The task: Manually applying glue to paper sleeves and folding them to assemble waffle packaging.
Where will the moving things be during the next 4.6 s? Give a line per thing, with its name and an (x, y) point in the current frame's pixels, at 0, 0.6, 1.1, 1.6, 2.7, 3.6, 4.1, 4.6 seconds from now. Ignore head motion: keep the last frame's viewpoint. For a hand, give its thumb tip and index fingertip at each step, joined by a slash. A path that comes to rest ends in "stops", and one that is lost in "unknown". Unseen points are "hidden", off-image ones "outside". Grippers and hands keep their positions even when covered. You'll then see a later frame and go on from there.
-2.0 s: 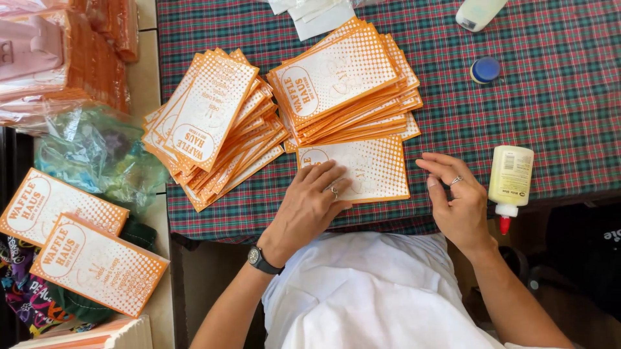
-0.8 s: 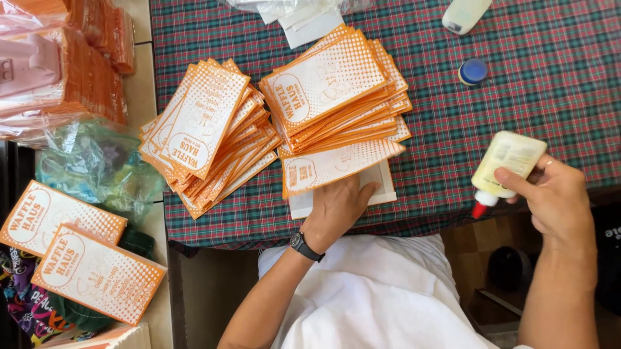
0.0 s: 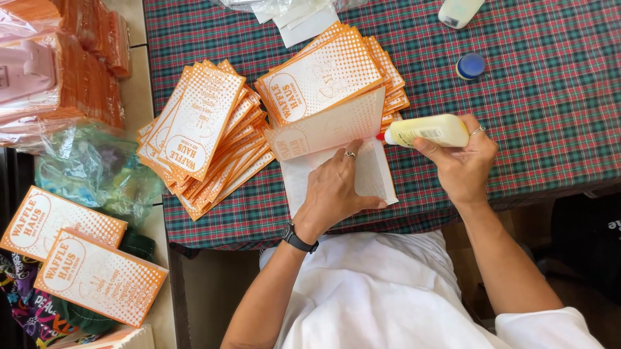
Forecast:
yellow glue bottle with red tip: (427, 132) (450, 183) (429, 188) (328, 210) (495, 169) stops
left hand: (378, 205)/(358, 138) (382, 208)/(361, 137) (367, 196)/(357, 140) (349, 154)/(358, 161) (309, 216)/(317, 208) (301, 211)/(309, 204) (306, 216)/(310, 207) (367, 177)/(362, 168)
right hand: (414, 140)/(438, 127) (444, 194)/(457, 175) (419, 200)/(435, 183) (320, 222)/(327, 201) (391, 196)/(383, 198) (389, 196)/(383, 198) (385, 194)/(383, 171) (393, 197)/(371, 143)

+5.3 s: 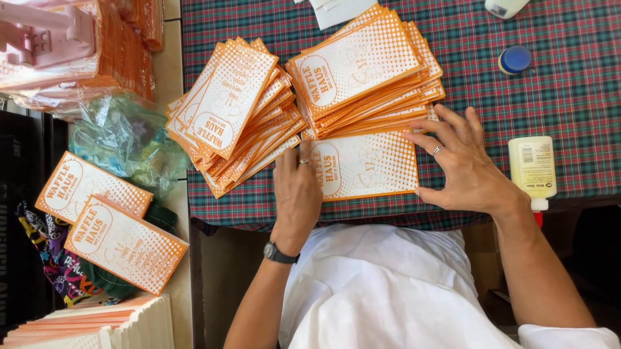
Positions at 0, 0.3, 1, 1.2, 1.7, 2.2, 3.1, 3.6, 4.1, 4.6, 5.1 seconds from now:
yellow glue bottle with red tip: (533, 171) (533, 171) (533, 171) (533, 171) (533, 171) (533, 171) (533, 171) (533, 171) (533, 171) (546, 158) (474, 160)
orange and white paper sleeve: (364, 166) (361, 166) (232, 92) (232, 100) stops
orange and white paper sleeve: (357, 63) (355, 62) (375, 175) (380, 176) (375, 175) (377, 177) (369, 170) (368, 171) (368, 171) (368, 159) (367, 152)
left hand: (306, 161)/(308, 141) (388, 233)/(372, 165) (253, 123)/(235, 109) (355, 190)/(338, 158) (358, 196)/(359, 193) (413, 211)/(427, 196) (411, 167)/(417, 162) (418, 202)/(418, 161) (420, 215)/(418, 157) (403, 185)/(396, 136) (406, 206)/(392, 140)
right hand: (420, 191)/(406, 135) (402, 100)/(376, 75) (409, 200)/(407, 175) (446, 196)/(431, 163) (450, 199)/(437, 184) (440, 176)/(409, 156) (445, 190)/(441, 180) (428, 198)/(425, 199) (436, 209)/(448, 178) (538, 160)/(550, 139) (460, 171)/(485, 156)

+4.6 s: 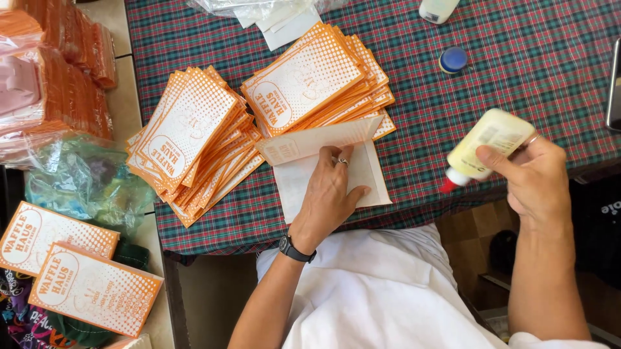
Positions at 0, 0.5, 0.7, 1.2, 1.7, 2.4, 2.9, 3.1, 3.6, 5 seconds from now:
yellow glue bottle with red tip: (488, 147) (426, 158) (421, 140) (429, 171) (443, 182) (356, 204) (381, 177) (459, 141) (467, 144) (467, 144)
orange and white paper sleeve: (328, 169) (326, 162) (325, 162) (325, 160) (326, 162) (318, 158) (313, 156) (314, 158) (331, 178) (332, 178)
left hand: (366, 189)/(351, 144) (371, 209)/(349, 148) (372, 217)/(349, 147) (373, 226)/(353, 146) (372, 205)/(352, 146) (341, 164)/(349, 158) (339, 161)/(345, 175) (352, 179)/(356, 171) (380, 225)/(378, 222) (311, 218)/(313, 213)
right hand: (482, 150)/(490, 129) (415, 169)/(436, 152) (412, 150)/(432, 134) (422, 181)/(437, 166) (436, 195)/(451, 179) (343, 217)/(352, 196) (382, 188)/(393, 162) (475, 122)/(470, 115) (477, 127)/(484, 107) (385, 204)/(382, 199)

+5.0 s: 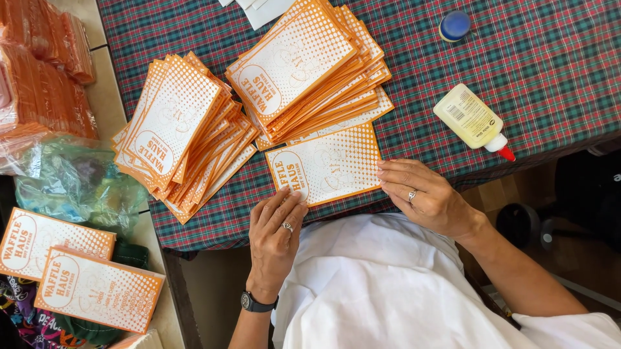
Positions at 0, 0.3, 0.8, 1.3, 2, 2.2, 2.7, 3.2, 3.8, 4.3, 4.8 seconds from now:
orange and white paper sleeve: (325, 165) (324, 165) (324, 166) (324, 166) (325, 167) (325, 167) (323, 168) (323, 168) (325, 204) (169, 112) (172, 120)
orange and white paper sleeve: (294, 61) (294, 61) (294, 61) (294, 61) (294, 61) (294, 61) (294, 61) (294, 61) (288, 56) (328, 166) (334, 166)
left hand: (305, 208)/(307, 203) (301, 205)/(305, 199) (295, 205)/(302, 199) (304, 214)/(307, 206) (302, 215)/(302, 208) (328, 193)/(312, 200) (322, 168)/(322, 137) (330, 198)/(262, 153) (324, 213)/(336, 185) (209, 134)/(177, 119) (340, 208)/(330, 173)
right hand: (383, 189)/(378, 184) (380, 183)/(377, 187) (379, 183)/(378, 187) (379, 184)/(378, 187) (389, 185)/(368, 128) (387, 184)/(368, 127) (383, 185)/(360, 129) (384, 188)/(361, 126) (352, 84)/(310, 64) (361, 185)/(348, 180) (411, 179)/(386, 148)

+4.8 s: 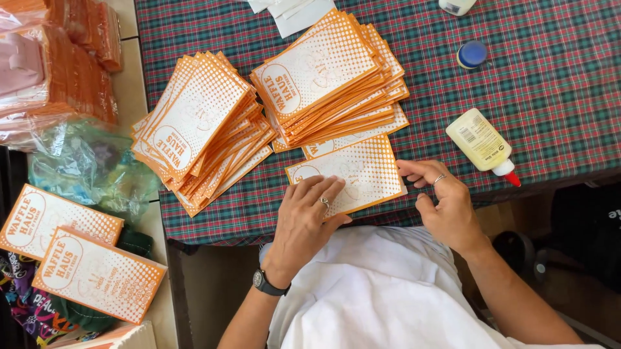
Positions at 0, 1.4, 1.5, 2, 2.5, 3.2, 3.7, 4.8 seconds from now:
yellow glue bottle with red tip: (481, 142) (481, 142) (481, 142) (481, 142) (480, 147) (433, 143) (433, 141) (415, 184)
orange and white paper sleeve: (346, 175) (335, 172) (335, 172) (336, 173) (337, 171) (334, 163) (334, 161) (331, 154)
left hand: (349, 217)/(343, 182) (379, 174)/(377, 159) (384, 192)/(378, 161) (384, 208)/(377, 159) (374, 185)/(363, 151) (376, 203)/(356, 131) (377, 217)/(356, 130) (354, 193)/(355, 138)
right hand: (420, 196)/(399, 163) (396, 195)/(394, 200) (394, 195)/(391, 201) (392, 193)/(393, 174) (475, 158)/(499, 117) (416, 154)/(437, 137) (419, 152)/(439, 136) (404, 197)/(422, 180)

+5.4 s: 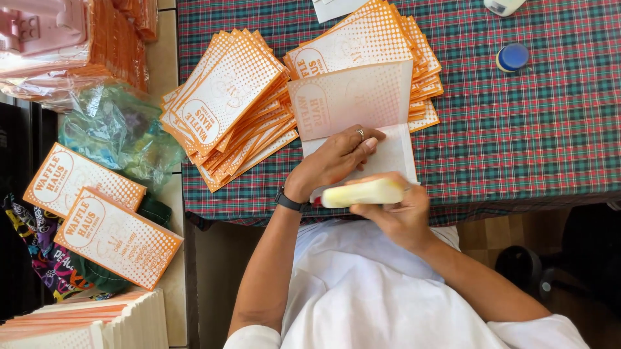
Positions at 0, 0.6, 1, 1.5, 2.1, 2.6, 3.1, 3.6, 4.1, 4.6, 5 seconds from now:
yellow glue bottle with red tip: (362, 194) (491, 149) (507, 146) stops
orange and white paper sleeve: (355, 133) (354, 132) (358, 134) (371, 156) (369, 157) stops
left hand: (374, 139)/(382, 144) (395, 166)/(387, 159) (397, 167)/(389, 163) (374, 224)/(378, 225) (340, 199)/(345, 190) (334, 199)/(343, 193) (331, 198)/(341, 192) (329, 196)/(337, 189) (326, 191)/(335, 183) (331, 193)/(335, 184) (333, 201)/(338, 193)
right hand: (346, 206)/(358, 184) (498, 137)/(511, 114) (425, 111)/(430, 55) (482, 141)/(452, 120) (419, 183)/(417, 176) (420, 185)/(415, 185) (419, 181)/(415, 182) (417, 184)/(414, 184) (419, 184)/(415, 184) (418, 179)/(413, 179) (423, 186)/(408, 136)

